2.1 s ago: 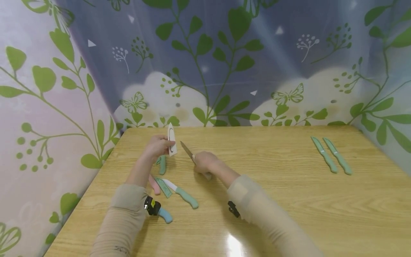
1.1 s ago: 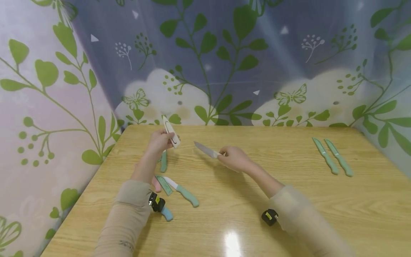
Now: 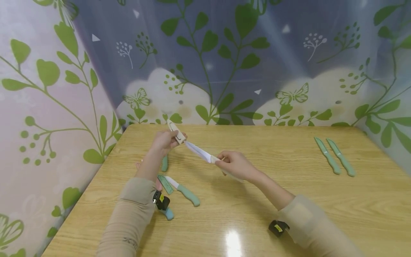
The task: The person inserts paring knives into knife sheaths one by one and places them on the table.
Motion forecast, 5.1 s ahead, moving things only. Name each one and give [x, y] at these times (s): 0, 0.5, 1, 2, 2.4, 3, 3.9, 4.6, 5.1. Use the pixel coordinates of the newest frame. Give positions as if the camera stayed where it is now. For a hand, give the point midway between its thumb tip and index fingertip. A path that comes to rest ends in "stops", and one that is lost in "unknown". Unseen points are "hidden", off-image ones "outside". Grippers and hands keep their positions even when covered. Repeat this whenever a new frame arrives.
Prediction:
cream-handled steel knife: [215, 160] [215, 160] [214, 159] [212, 156] [212, 154] [213, 149] [215, 148] stops
cream knife sheath: [177, 132] [177, 132] [181, 132] [186, 133] [188, 132] [191, 128] [198, 129] [202, 131] [205, 132]
left hand: [179, 131] [179, 130] [184, 131] [190, 132] [191, 130] [195, 126] [201, 128] [204, 130] [207, 130]
right hand: [215, 161] [216, 161] [214, 160] [212, 157] [212, 155] [213, 151] [215, 149] stops

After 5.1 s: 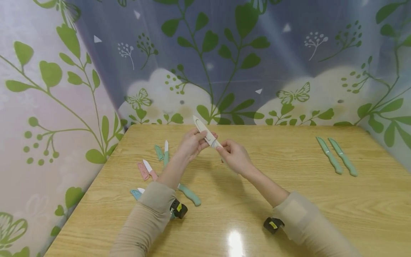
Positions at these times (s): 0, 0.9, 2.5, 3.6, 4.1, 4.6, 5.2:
cream-handled steel knife: [218, 146] [222, 149] [288, 141] hidden hidden [312, 153] [312, 153]
cream knife sheath: [205, 132] [208, 136] [275, 128] hidden hidden [307, 143] [307, 143]
green knife sheath: [159, 152] [159, 152] [159, 152] [159, 156] [155, 157] [154, 157] [152, 147]
left hand: [207, 130] [212, 135] [161, 148] [160, 150] [159, 151] [159, 151] [155, 148]
right hand: [218, 147] [220, 151] [280, 144] unknown

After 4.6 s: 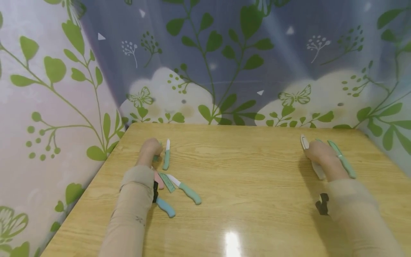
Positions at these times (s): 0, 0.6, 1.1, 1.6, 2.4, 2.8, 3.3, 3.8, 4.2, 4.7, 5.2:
green-handled paring knife: [168, 153] [168, 153] [168, 153] [168, 153] [167, 154] [168, 155] [170, 157] [175, 156] [185, 154] [189, 150] [197, 150]
green knife sheath: [156, 155] [154, 145] [153, 146] [153, 145] [153, 146] [154, 146] [153, 146] [154, 144] [155, 140] [158, 135] [166, 131]
left hand: [160, 150] [156, 146] [156, 147] [156, 147] [156, 148] [156, 148] [156, 149] [157, 146] [159, 141] [161, 135] [170, 131]
right hand: [304, 152] [258, 135] [215, 133] [191, 141] [170, 165] [168, 164] [179, 160] [186, 160] [190, 156] [198, 153] [204, 155]

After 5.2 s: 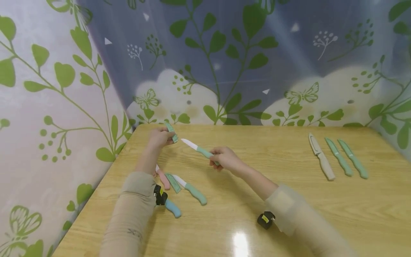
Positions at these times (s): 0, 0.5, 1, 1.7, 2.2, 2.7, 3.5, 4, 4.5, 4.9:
green-handled paring knife: [202, 151] [203, 150] [204, 149] [203, 149] [206, 146] [208, 145] [208, 145] [209, 144] stops
green knife sheath: [171, 132] [179, 130] [180, 129] [183, 129] [186, 126] [190, 124] [192, 125] [197, 127] stops
left hand: [175, 132] [183, 130] [184, 129] [187, 129] [191, 127] [194, 126] [198, 128] [202, 130] stops

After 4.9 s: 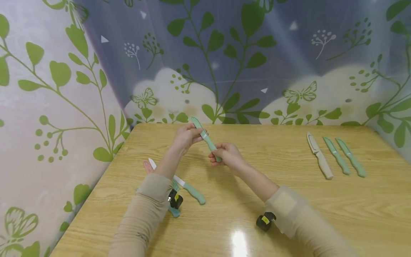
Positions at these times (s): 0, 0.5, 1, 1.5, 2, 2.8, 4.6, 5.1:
green-handled paring knife: [209, 142] [213, 142] [213, 145] [228, 145] [248, 136] [281, 140] hidden hidden
green knife sheath: [198, 126] [199, 127] [199, 131] [214, 132] [236, 120] [275, 128] hidden hidden
pink knife sheath: [148, 166] [148, 166] [148, 166] [148, 166] [148, 166] [145, 173] [137, 177] [137, 176]
left hand: [203, 129] [203, 130] [199, 130] [171, 137] [149, 159] [148, 166] [145, 166] [145, 168]
right hand: [212, 149] [214, 146] [216, 150] [229, 149] [247, 140] [278, 145] unknown

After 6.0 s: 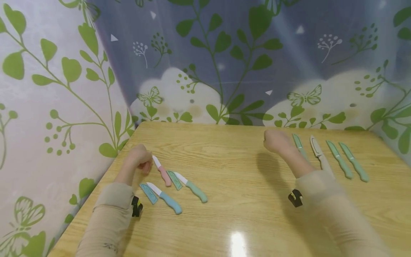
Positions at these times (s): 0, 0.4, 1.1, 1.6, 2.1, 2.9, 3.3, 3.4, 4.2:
pink-handled paring knife: [162, 171] [162, 171] [162, 171] [162, 171] [161, 171] [161, 171] [161, 170] [162, 171] [177, 152]
pink knife sheath: [146, 166] [148, 163] [144, 163] [145, 164] [146, 164] [145, 164] [146, 164] [146, 164] [148, 150]
green-handled paring knife: [191, 186] [191, 186] [191, 186] [191, 186] hidden hidden [188, 177] [189, 176] [192, 187]
left hand: [152, 160] [152, 158] [149, 158] [149, 158] [150, 159] [150, 159] [151, 159] [150, 158] [153, 145]
right hand: [267, 142] [237, 143] [192, 156] [168, 170] [168, 175] [167, 179] [168, 181] [169, 180] [181, 156]

